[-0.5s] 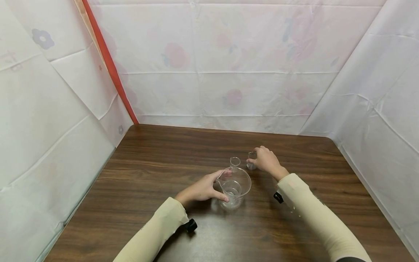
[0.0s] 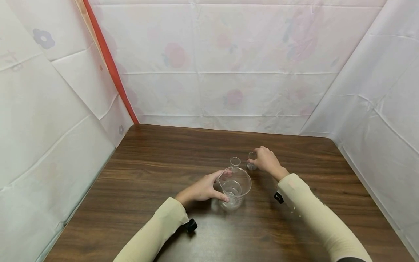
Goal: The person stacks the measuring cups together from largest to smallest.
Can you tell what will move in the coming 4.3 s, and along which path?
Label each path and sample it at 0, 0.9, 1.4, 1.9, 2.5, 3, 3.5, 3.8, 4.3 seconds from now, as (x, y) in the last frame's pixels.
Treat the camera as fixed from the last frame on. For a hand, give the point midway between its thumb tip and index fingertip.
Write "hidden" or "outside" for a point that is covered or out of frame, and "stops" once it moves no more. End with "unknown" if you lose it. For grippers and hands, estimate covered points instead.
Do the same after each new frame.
small clear glass beaker: (252, 161) (252, 160) (253, 159) (255, 156) (255, 153) (255, 152) (254, 151) stops
right hand: (246, 157) (246, 156) (246, 154) (249, 152) (248, 149) (249, 147) (247, 146) (246, 146) (243, 146)

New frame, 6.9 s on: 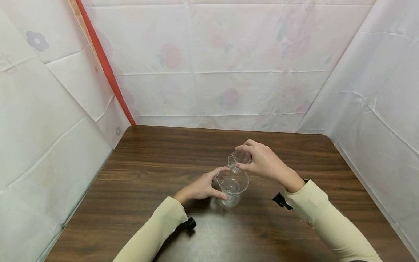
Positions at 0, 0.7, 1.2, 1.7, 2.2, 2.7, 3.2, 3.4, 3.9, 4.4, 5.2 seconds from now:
small clear glass beaker: (239, 162) (237, 164) (235, 168) (233, 172) (231, 176) (229, 180) (228, 182) (228, 182) (228, 183) (227, 185) (227, 187)
right hand: (230, 159) (228, 163) (226, 167) (225, 171) (223, 175) (221, 180) (221, 180) (221, 180) (220, 181) (220, 185) (219, 185)

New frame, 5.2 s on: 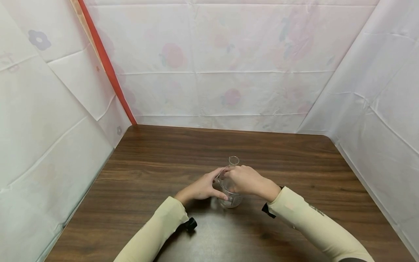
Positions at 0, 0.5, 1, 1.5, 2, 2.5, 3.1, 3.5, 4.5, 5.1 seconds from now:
right hand: (221, 186) (222, 186) (221, 186) (221, 186) (220, 186) (220, 184) (222, 177) (223, 174) (226, 164) (228, 160)

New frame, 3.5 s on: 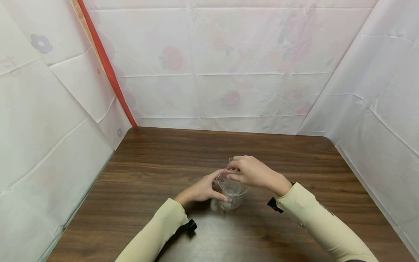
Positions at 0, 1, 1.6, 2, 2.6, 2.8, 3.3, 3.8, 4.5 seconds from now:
right hand: (222, 175) (225, 166) (228, 161) (230, 159) (231, 158) (231, 157) (229, 158) (227, 160) (226, 161)

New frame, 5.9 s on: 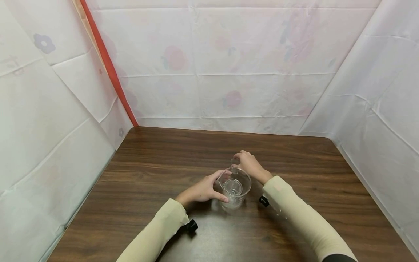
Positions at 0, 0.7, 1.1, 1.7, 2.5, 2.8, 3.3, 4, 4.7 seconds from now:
smallest clear glass beaker: (236, 164) (238, 164) (240, 163) (242, 161) (243, 158) (242, 157) stops
right hand: (227, 163) (229, 163) (232, 162) (235, 158) (234, 156) (234, 155) stops

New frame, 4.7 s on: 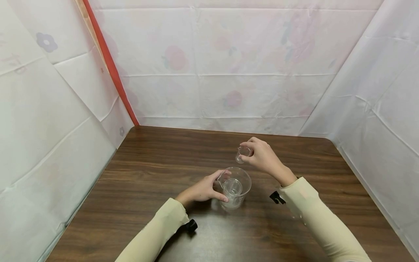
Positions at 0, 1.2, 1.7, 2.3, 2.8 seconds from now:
smallest clear glass beaker: (243, 155) (241, 157) (240, 160) (237, 167) (235, 172)
right hand: (234, 152) (233, 155) (231, 158) (229, 166) (227, 171)

